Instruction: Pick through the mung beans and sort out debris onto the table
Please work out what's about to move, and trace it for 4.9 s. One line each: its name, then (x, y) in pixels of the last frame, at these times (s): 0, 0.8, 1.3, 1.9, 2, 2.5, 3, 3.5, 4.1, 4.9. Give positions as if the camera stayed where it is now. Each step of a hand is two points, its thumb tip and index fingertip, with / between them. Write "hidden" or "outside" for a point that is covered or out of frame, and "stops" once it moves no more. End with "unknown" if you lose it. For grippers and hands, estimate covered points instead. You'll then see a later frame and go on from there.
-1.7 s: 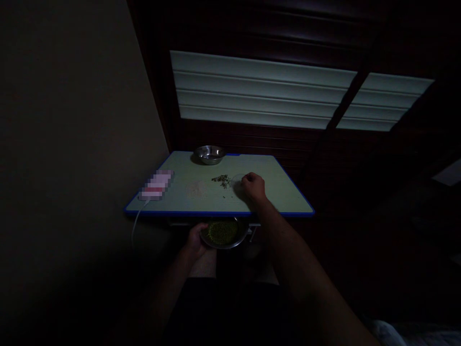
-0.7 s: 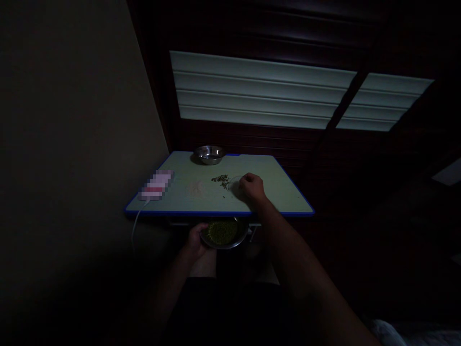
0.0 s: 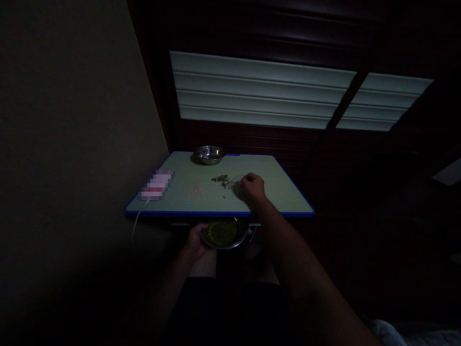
clear plastic scraper: (236, 183) (233, 182) (233, 182) (230, 185) (230, 185) (227, 186) (225, 191) (224, 196) (222, 202) (231, 180)
right hand: (244, 180)/(242, 183) (240, 181)/(238, 183) (241, 180)/(239, 183) (238, 183)/(237, 185) (238, 183)/(237, 184) (235, 185)/(236, 187) (233, 189)/(235, 192) (233, 194)/(234, 197) (232, 201)/(232, 204) (239, 181)/(239, 184)

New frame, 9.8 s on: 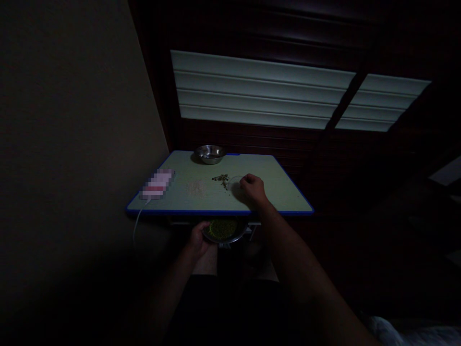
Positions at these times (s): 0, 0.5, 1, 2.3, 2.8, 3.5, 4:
clear plastic scraper: (236, 183) (234, 183) (234, 184) (234, 184) (234, 184) (230, 186) (228, 188)

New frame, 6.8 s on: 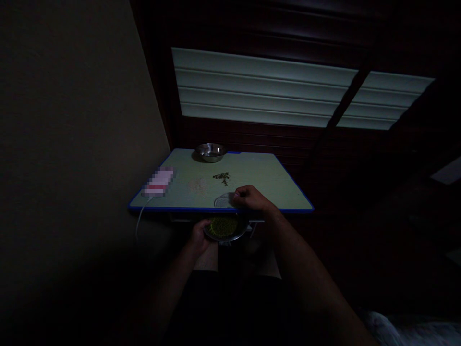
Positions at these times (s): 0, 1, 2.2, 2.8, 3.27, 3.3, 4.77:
clear plastic scraper: (224, 200) (241, 179) (235, 186) (230, 188) (229, 189) (229, 189) (212, 182)
right hand: (234, 200)/(239, 202) (248, 182)/(247, 181) (243, 188)/(243, 189) (238, 191)/(238, 191) (235, 194)/(236, 194) (235, 194)/(236, 194) (213, 190)/(216, 190)

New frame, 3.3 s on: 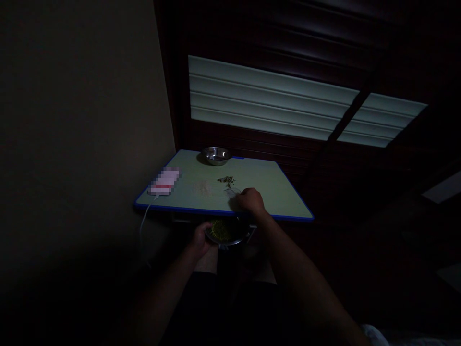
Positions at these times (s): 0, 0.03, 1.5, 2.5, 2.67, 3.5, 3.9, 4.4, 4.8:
clear plastic scraper: (233, 193) (233, 193) (217, 185) (238, 174) (242, 174) (241, 181) (240, 182) (238, 182) (233, 184)
right hand: (239, 198)/(239, 198) (239, 198)/(239, 199) (217, 193)/(220, 193) (242, 181)/(242, 179) (246, 183)/(246, 179) (247, 183)/(245, 183) (246, 183)/(244, 183) (244, 184)/(242, 184) (241, 186)/(239, 185)

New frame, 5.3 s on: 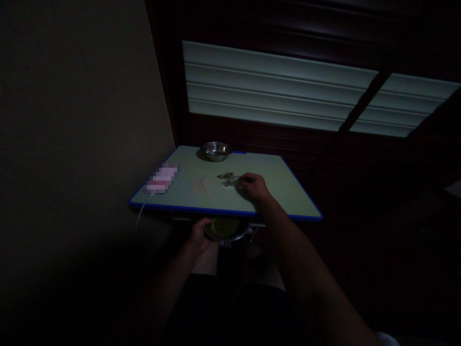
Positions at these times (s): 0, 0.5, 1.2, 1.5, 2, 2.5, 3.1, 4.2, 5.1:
clear plastic scraper: (230, 181) (230, 181) (230, 182) (230, 183) (229, 183) (241, 178) stops

